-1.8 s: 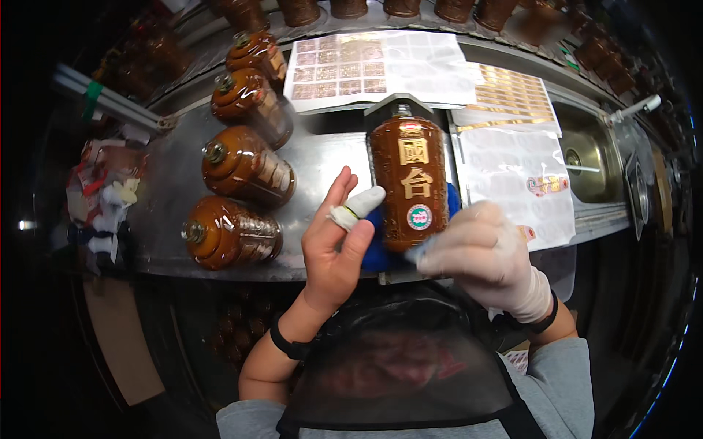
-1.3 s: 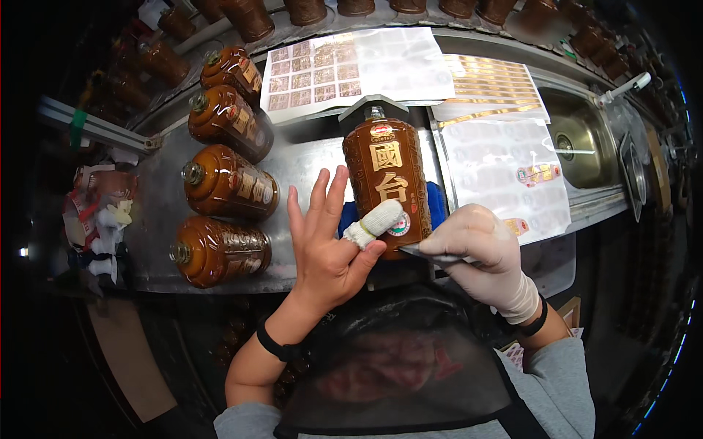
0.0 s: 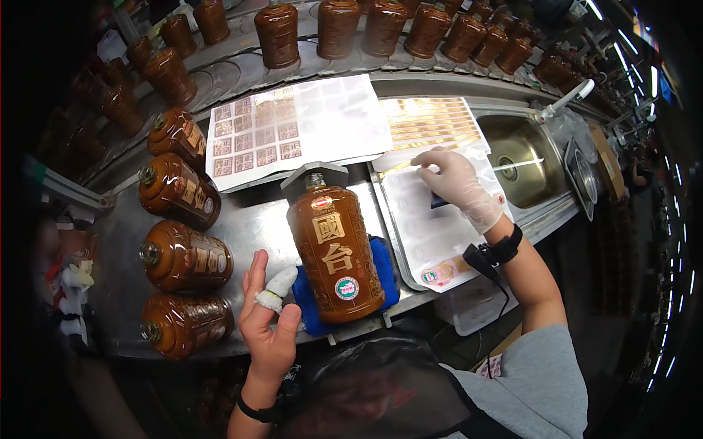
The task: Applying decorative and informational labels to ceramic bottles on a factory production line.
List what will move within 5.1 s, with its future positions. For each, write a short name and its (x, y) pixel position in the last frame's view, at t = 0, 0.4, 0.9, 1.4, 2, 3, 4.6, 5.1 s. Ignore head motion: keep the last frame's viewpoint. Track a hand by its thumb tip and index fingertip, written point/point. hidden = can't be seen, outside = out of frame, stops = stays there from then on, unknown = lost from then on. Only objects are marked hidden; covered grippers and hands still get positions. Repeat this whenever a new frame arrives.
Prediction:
thin gold label strip: hidden (396, 169) (396, 166) (404, 157) (407, 304) (353, 305) (361, 305) (361, 305)
dark blue scraper card: (438, 200) (423, 192) (432, 190) (444, 191) (473, 333) (428, 327) hidden hidden
left hand: (295, 305)/(289, 274) (292, 300)/(286, 272) (293, 297)/(289, 273) (289, 301)/(283, 279) (386, 311)/(397, 267) (321, 311)/(303, 269) (344, 310)/(307, 260) (344, 310)/(311, 262)
right hand: (423, 171)/(417, 165) (402, 166)/(405, 161) (409, 163)/(415, 160) (422, 162)/(422, 161) (420, 305)/(415, 298) (385, 298)/(395, 293) (372, 301)/(391, 279) (373, 298)/(391, 278)

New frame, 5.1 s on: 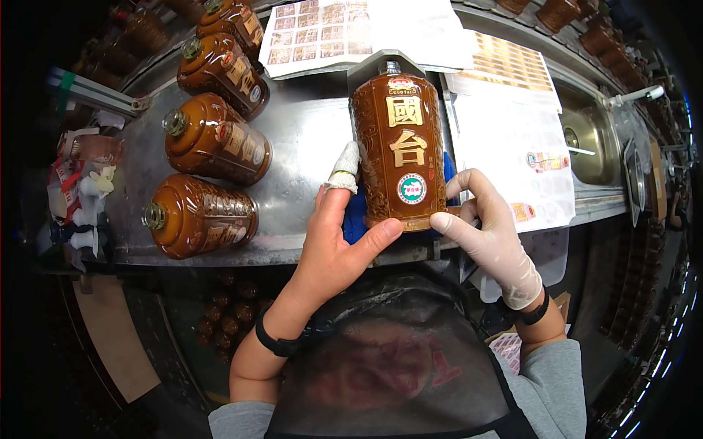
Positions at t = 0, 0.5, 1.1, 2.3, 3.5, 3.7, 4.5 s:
thin gold label strip: (415, 224) (415, 224) (416, 224) (413, 219) (435, 216) (427, 213) (440, 209)
dark blue scraper card: hidden hidden hidden (459, 240) (470, 258) (473, 256) (476, 255)
left hand: (397, 225)/(367, 164) (396, 224)/(366, 164) (398, 222)/(364, 155) (401, 221)/(371, 156) (398, 266)/(375, 246) (378, 262)/(361, 226) (391, 267)/(372, 247)
right hand: (431, 219)/(453, 203) (432, 219)/(454, 202) (432, 217)/(452, 200) (463, 228)/(473, 204) (448, 209)/(461, 196) (450, 207)/(462, 193) (455, 210)/(471, 193)

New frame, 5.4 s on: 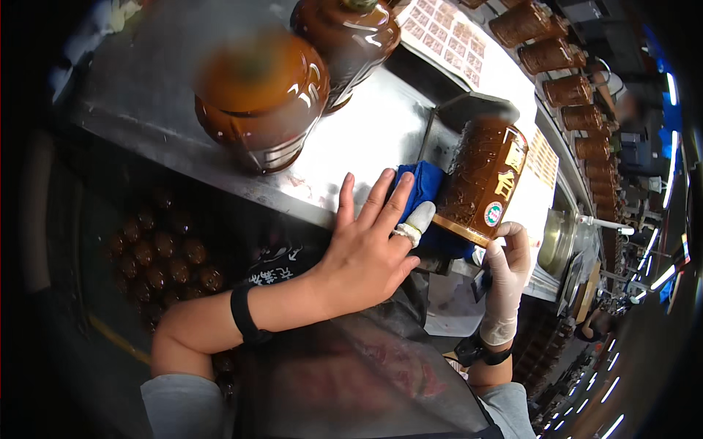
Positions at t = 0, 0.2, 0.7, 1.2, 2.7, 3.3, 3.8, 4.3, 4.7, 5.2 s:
brown ceramic bottle with gold characters: (483, 178) (483, 178) (483, 178) (483, 178) (466, 167) (461, 167) (463, 166) (463, 169) (455, 165) (462, 167)
thin gold label strip: (466, 233) (468, 236) (458, 235) (435, 225) (454, 234) (446, 232) (435, 229) (454, 237) (444, 232) (432, 227)
dark blue scraper card: (480, 284) (475, 282) (469, 278) (461, 276) (457, 275) (463, 274) (462, 274) (465, 277) (460, 274) (459, 272)
left hand: (410, 264)/(409, 221) (424, 277)/(417, 242) (416, 271)/(442, 225) (438, 269)/(442, 243) (452, 228)/(481, 186) (410, 260)/(432, 218) (439, 256)/(461, 237) (441, 238)/(477, 199) (407, 250)/(434, 212) (434, 252)/(457, 234)
right hand: (486, 241)/(497, 233) (479, 238)/(491, 231) (477, 237)/(483, 231) (470, 239)/(478, 230) (465, 247)/(470, 223) (464, 239)/(468, 234) stops

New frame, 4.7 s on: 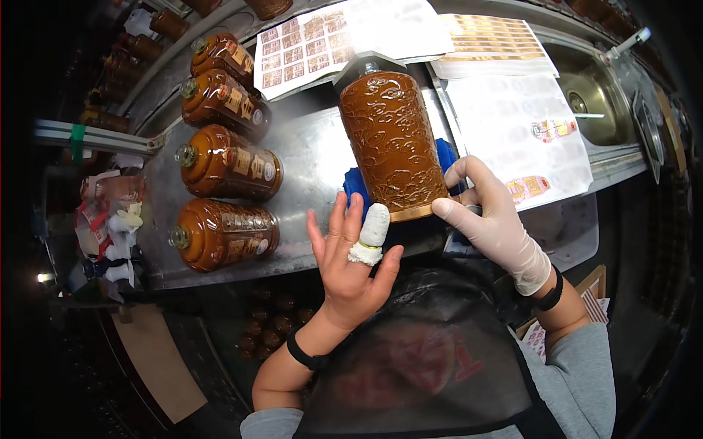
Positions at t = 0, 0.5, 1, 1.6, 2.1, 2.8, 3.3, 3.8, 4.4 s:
dark blue scraper card: (460, 241) (465, 237) (471, 244) (453, 238) (452, 239) (458, 247) (455, 241) (461, 242) (447, 284)
left hand: (393, 249)/(379, 208) (412, 239)/(416, 211) (401, 212)/(385, 162) (395, 255)/(378, 215) (404, 251)/(396, 211) (409, 211)/(391, 157) (393, 250)/(372, 210) (394, 237)/(370, 194) (380, 229)/(356, 188)
right hand: (436, 207)/(454, 192) (446, 198)/(453, 189) (447, 213)/(449, 190) (426, 212)/(453, 186) (431, 205)/(453, 187) (449, 206)/(449, 188) (445, 208)/(452, 185) (457, 213)/(457, 190) (445, 244)/(435, 231)

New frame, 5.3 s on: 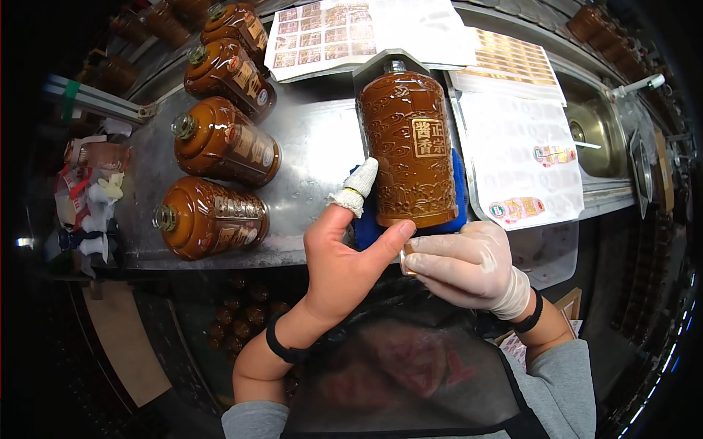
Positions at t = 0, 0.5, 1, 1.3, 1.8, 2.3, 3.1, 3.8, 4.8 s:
thin gold label strip: (408, 241) (405, 241) (440, 219) (442, 218) (461, 214) (428, 221) (438, 219) (427, 221) (429, 221)
left hand: (407, 225)/(373, 169) (389, 210)/(372, 170) (389, 261)/(386, 225) (397, 259)/(398, 224) (427, 250)/(435, 224) (410, 219)/(387, 158) (392, 254)/(392, 215) (433, 243)/(449, 212) (389, 259)/(383, 220)
right hand: (423, 271)/(414, 259) (425, 273)/(418, 262) (481, 216)/(482, 203) (482, 215)/(484, 202) (476, 215)/(478, 203) (472, 209)/(465, 184) (476, 213)/(472, 183) (467, 211)/(462, 181) (465, 218)/(462, 182)

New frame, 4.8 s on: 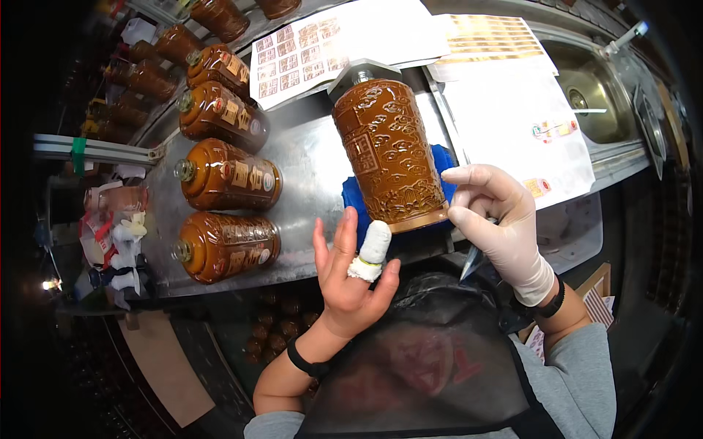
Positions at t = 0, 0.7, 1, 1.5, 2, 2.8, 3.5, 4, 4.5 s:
thin gold label strip: (421, 221) (415, 221) (415, 221) (402, 224) (404, 224) (430, 215) (424, 216) stops
dark blue scraper card: (472, 261) (470, 252) (474, 245) (443, 246) (437, 252) (439, 256) (459, 258) (483, 192) (477, 217)
left hand: (391, 262)/(377, 226) (422, 246)/(427, 212) (402, 227)/(370, 179) (384, 257)/(360, 218) (395, 259)/(382, 228) (395, 260)/(384, 220) (405, 251)/(416, 214) (403, 248)/(393, 206) (388, 253)/(378, 216)
right hand: (455, 213)/(446, 177) (455, 205)/(447, 173) (461, 197)/(450, 173) (417, 221)/(438, 160) (420, 216)/(438, 156) (412, 221)/(435, 151) (445, 204)/(440, 159) (497, 155)/(474, 155) (468, 202)/(469, 187)

